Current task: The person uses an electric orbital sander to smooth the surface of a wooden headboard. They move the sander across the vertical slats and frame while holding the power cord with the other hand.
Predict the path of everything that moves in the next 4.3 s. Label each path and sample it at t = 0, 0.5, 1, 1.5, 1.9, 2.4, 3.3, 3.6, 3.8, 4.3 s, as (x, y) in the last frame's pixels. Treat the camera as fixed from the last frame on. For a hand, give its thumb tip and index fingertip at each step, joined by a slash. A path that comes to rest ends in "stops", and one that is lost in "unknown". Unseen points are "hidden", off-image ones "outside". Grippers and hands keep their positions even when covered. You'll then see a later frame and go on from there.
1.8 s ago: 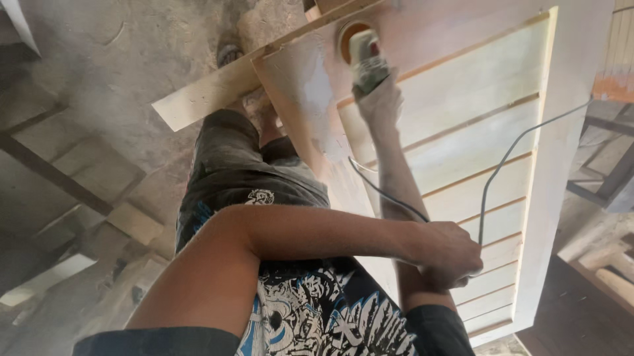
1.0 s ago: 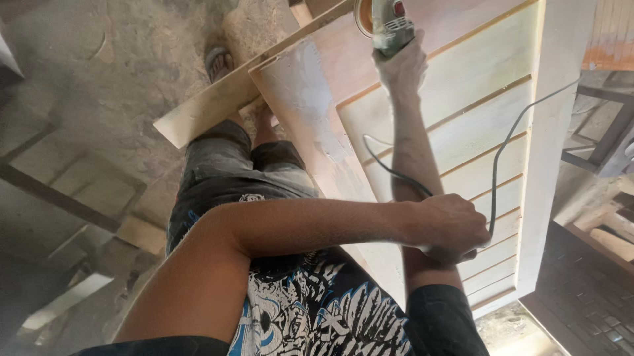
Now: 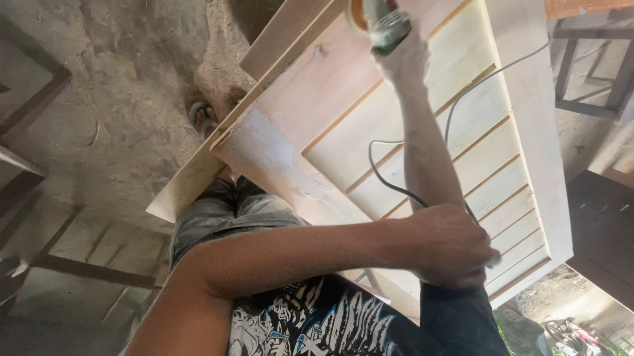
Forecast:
electric sander with orange disc: (386, 25) (350, 35) (349, 4) outside (428, 27) (325, 52) outside (430, 37) outside (361, 50)
black power cord: (470, 213) (490, 179) (500, 172) (528, 172) (529, 172) (500, 178) (532, 164) (515, 155) (535, 152) (500, 191)
left hand: (483, 278)/(472, 265) (502, 267)/(512, 256) (498, 250)/(513, 234) (502, 226)/(524, 206) (500, 221)/(520, 199) (495, 256)/(508, 243) (539, 233)/(588, 221) (491, 200)/(493, 184) (512, 225)/(531, 215) (504, 288)/(522, 296)
right hand: (373, 55)/(404, 25) (344, 59)/(369, 31) (351, 37)/(375, 7) outside outside (328, 78)/(354, 43) outside outside outside (360, 75)/(383, 52)

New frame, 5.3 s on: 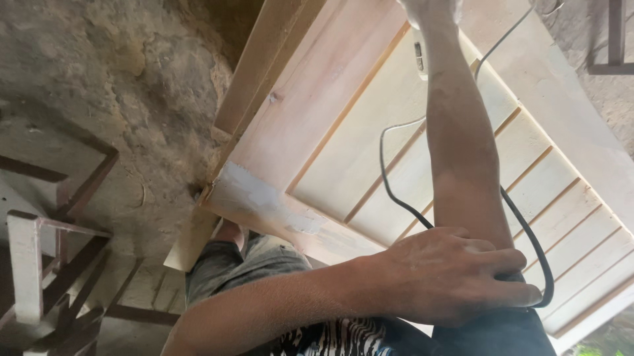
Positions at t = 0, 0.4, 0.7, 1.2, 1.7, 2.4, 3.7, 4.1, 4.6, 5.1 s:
electric sander with orange disc: (420, 51) (326, 120) (358, 81) (417, 23) (314, 111) (353, 77) (383, 104) (381, 90) (300, 169) (377, 69)
black power cord: (530, 235) (495, 239) (495, 254) (512, 260) (492, 240) (464, 264) (462, 271) (455, 259) (454, 261) (475, 245)
left hand: (506, 305)/(536, 300) (490, 328)/(517, 325) (487, 333)/(506, 321) (483, 310)/(515, 296) (481, 328)/(504, 306) (456, 338)/(485, 315) (442, 347)/(474, 326) (446, 342)/(469, 321) (441, 347)/(466, 320) (462, 347)/(494, 331)
right hand: (410, 10)/outside (334, 133)/(352, 104) (361, 106)/(383, 79) (406, 34)/(437, 20) (325, 135)/(342, 103) (353, 105)/(377, 74) (372, 127)/(396, 106) (364, 102)/(391, 83) (310, 182)/(317, 161) (370, 88)/(397, 64)

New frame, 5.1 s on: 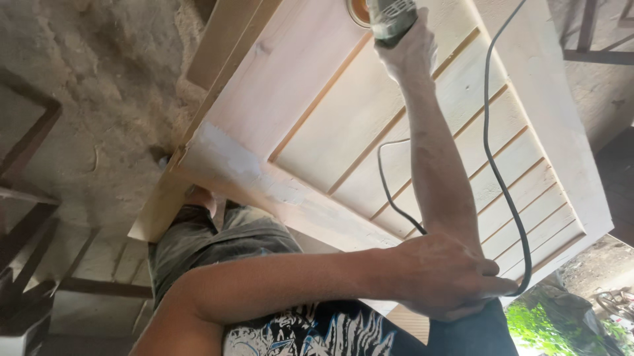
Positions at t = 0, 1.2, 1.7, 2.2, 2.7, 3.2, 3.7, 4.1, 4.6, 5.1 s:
electric sander with orange disc: (390, 18) (276, 131) (321, 80) (361, 166) (497, 290) (286, 193) (296, 180) (294, 172) (269, 148) (274, 160)
black power cord: (508, 198) (486, 192) (504, 199) (456, 159) (411, 171) (404, 196) stops
left hand: (486, 303)/(519, 287) (464, 289)/(488, 266) (473, 281)/(498, 260) (408, 224)/(430, 203) (374, 222)/(378, 205) (290, 227)/(284, 208) (301, 199)/(286, 183) (298, 193)/(283, 182) (276, 169)/(269, 167) (283, 177)/(274, 171)
right hand: (381, 41)/(413, 14) (289, 142)/(296, 119) (319, 103)/(345, 79) (369, 185)/(392, 178) (461, 287)/(503, 295) (281, 208)/(305, 185) (292, 198)/(315, 186) (281, 189)/(307, 180) (271, 166)/(291, 154) (274, 171)/(296, 162)

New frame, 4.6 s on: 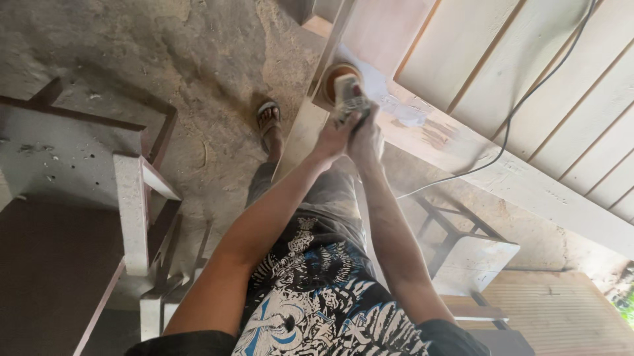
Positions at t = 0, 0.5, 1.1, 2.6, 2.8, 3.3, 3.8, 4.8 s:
electric sander with orange disc: (350, 100) (355, 111) (385, 115) (379, 119) (366, 103) (364, 121) (382, 89) (363, 97)
left hand: (357, 114)/(351, 123) (365, 121)/(356, 125) (391, 131)/(378, 136) (385, 133)/(370, 136) (372, 118)/(368, 124) (373, 129)/(371, 135) (385, 107)/(375, 122) (368, 116)/(368, 126)
right hand: (353, 117)/(371, 103) (356, 122)/(376, 111) (372, 131)/(399, 125) (369, 132)/(390, 128) (370, 117)/(385, 111) (372, 132)/(384, 124) (380, 108)/(392, 105) (367, 119)/(379, 113)

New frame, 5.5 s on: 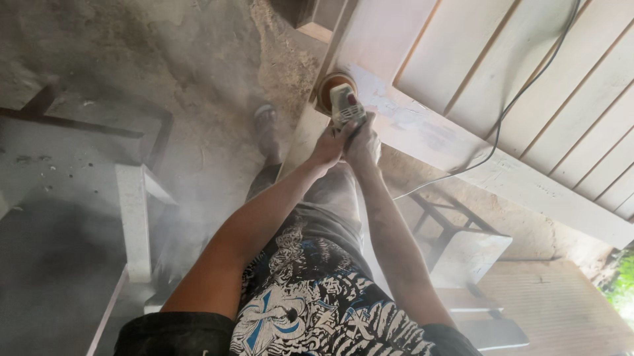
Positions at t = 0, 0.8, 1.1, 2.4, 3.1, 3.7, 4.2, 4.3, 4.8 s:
electric sander with orange disc: (346, 108) (366, 117) (325, 104) (373, 110) (395, 117) (385, 115) (377, 103) (361, 90) (382, 99)
left hand: (354, 121)/(353, 125) (370, 134)/(370, 144) (333, 122)/(335, 132) (378, 126)/(368, 134) (402, 132)/(388, 144) (392, 131)/(381, 136) (381, 120)/(372, 131) (363, 106)/(358, 118) (385, 111)/(372, 121)
right hand: (353, 122)/(367, 116) (364, 131)/(377, 131) (337, 126)/(349, 117) (375, 126)/(387, 124) (383, 130)/(403, 134) (382, 132)/(398, 129) (382, 120)/(385, 120) (366, 111)/(373, 107) (372, 112)/(392, 112)

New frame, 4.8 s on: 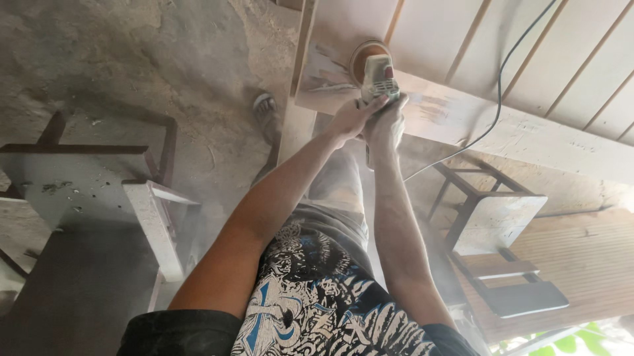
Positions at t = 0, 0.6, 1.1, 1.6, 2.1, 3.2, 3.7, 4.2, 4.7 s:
electric sander with orange disc: (379, 82) (364, 68) (333, 77) (336, 85) (336, 59) (408, 101) (345, 87) (410, 118) (320, 115)
left hand: (382, 96)/(373, 106) (367, 88)/(366, 96) (341, 96)/(342, 106) (343, 103)/(344, 112) (344, 78)/(349, 89) (412, 121)/(397, 134) (352, 107)/(353, 119) (414, 136)/(394, 142) (329, 135)/(332, 138)
right hand: (370, 97)/(393, 94) (358, 89)/(378, 82) (343, 100)/(359, 88) (341, 106)/(358, 93) (345, 85)/(361, 71) (391, 123)/(413, 124) (351, 116)/(369, 103) (391, 134)/(413, 138) (331, 142)/(346, 126)

